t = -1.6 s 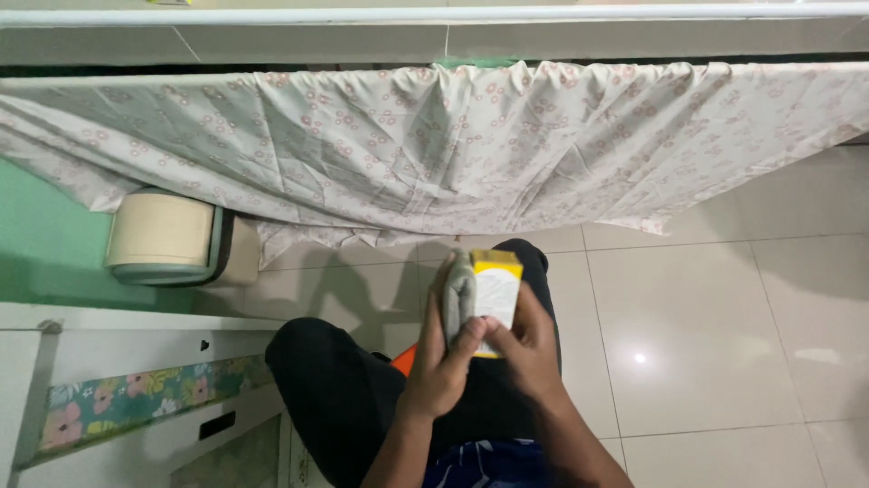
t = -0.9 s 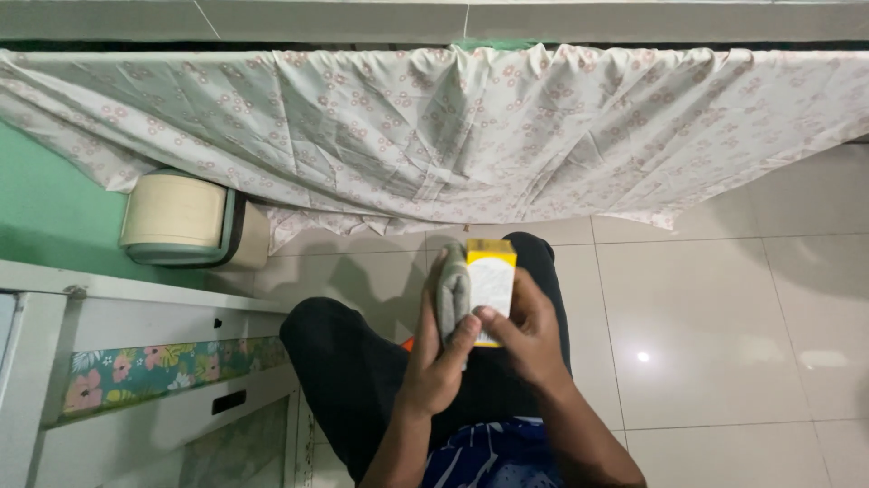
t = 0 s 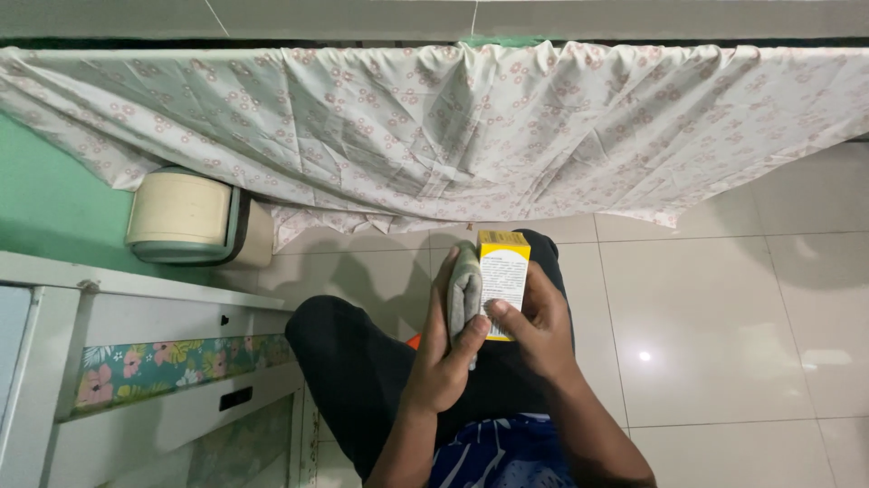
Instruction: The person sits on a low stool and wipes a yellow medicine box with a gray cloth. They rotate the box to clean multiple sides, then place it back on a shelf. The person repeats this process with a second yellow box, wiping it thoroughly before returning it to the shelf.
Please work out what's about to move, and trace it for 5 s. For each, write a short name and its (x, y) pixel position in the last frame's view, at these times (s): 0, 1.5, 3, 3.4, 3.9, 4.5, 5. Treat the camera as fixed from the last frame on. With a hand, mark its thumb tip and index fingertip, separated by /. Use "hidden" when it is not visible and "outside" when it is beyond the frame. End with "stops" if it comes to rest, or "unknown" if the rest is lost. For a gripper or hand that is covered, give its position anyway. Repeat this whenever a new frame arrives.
yellow medicine box: (502, 283) (491, 290) (485, 290) (480, 297) stops
folded gray cloth: (464, 290) (453, 285) (445, 284) stops
left hand: (480, 320)/(454, 256) (473, 311)/(447, 249) (466, 311)/(438, 250) (477, 309)/(431, 255) (481, 306)/(437, 253) (478, 310)/(437, 255) (474, 311)/(427, 258)
right hand: (494, 312)/(493, 272) (485, 318)/(486, 280) (477, 322)/(478, 281) (469, 323)/(472, 279) (473, 322)/(475, 275) (475, 323)/(478, 277) (472, 329)/(473, 282)

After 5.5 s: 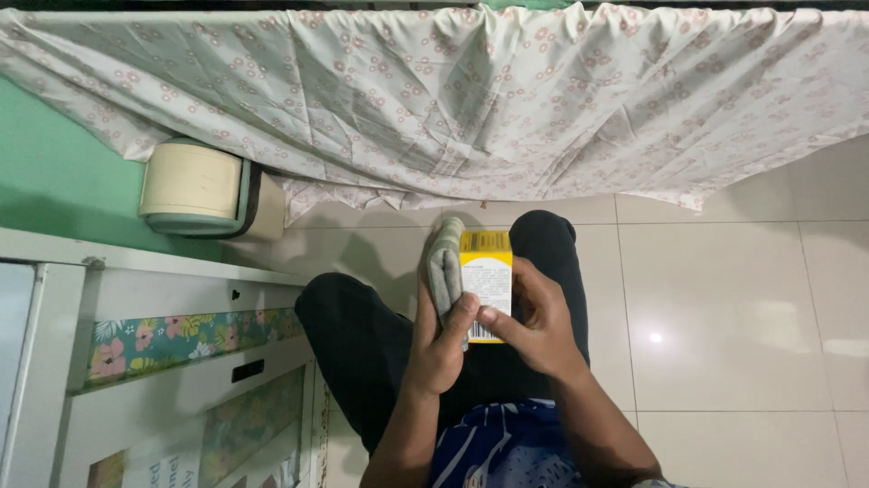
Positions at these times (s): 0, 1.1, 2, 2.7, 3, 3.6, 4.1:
yellow medicine box: (486, 283) (479, 286) (490, 269) (486, 271) (493, 264) (497, 257) (490, 256)
left hand: (485, 294)/(437, 234) (478, 278)/(423, 226) (494, 285)/(449, 229) (475, 269)/(431, 222) (489, 277)/(455, 222) (495, 282)/(466, 234) (490, 278)/(451, 229)
right hand: (475, 314)/(479, 264) (474, 313)/(473, 267) (480, 293)/(482, 249) (479, 295)/(485, 241) (475, 295)/(500, 231) (477, 281)/(508, 218) (472, 283)/(504, 217)

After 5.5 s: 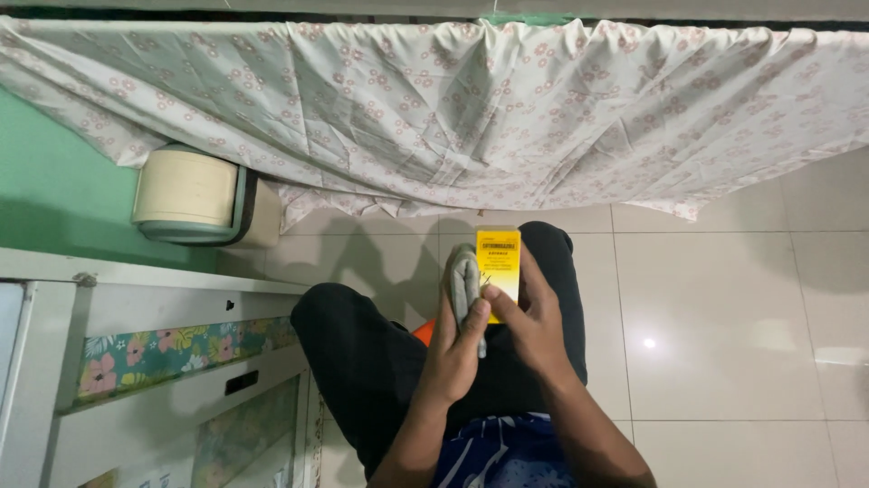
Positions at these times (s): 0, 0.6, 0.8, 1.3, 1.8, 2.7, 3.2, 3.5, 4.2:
yellow medicine box: (498, 274) (485, 299) (501, 284) (482, 290) (477, 298) (475, 281) (490, 279) (486, 283) (461, 260)
folded gray cloth: (463, 287) (443, 277) (462, 292) (447, 282) (435, 275) (436, 275) (446, 278) (446, 277) (416, 269)
left hand: (484, 305)/(464, 254) (459, 300)/(446, 257) (477, 312)/(470, 267) (469, 303)/(447, 255) (474, 282)/(430, 242) (473, 273)/(427, 235) (478, 271)/(434, 236) (478, 273)/(433, 237) (449, 282)/(403, 224)
right hand: (489, 294)/(504, 241) (484, 321)/(483, 269) (495, 306)/(502, 254) (478, 320)/(490, 256) (468, 326)/(480, 263) (476, 303)/(477, 264) (474, 312)/(489, 261) (467, 322)/(473, 274) (455, 283)/(457, 229)

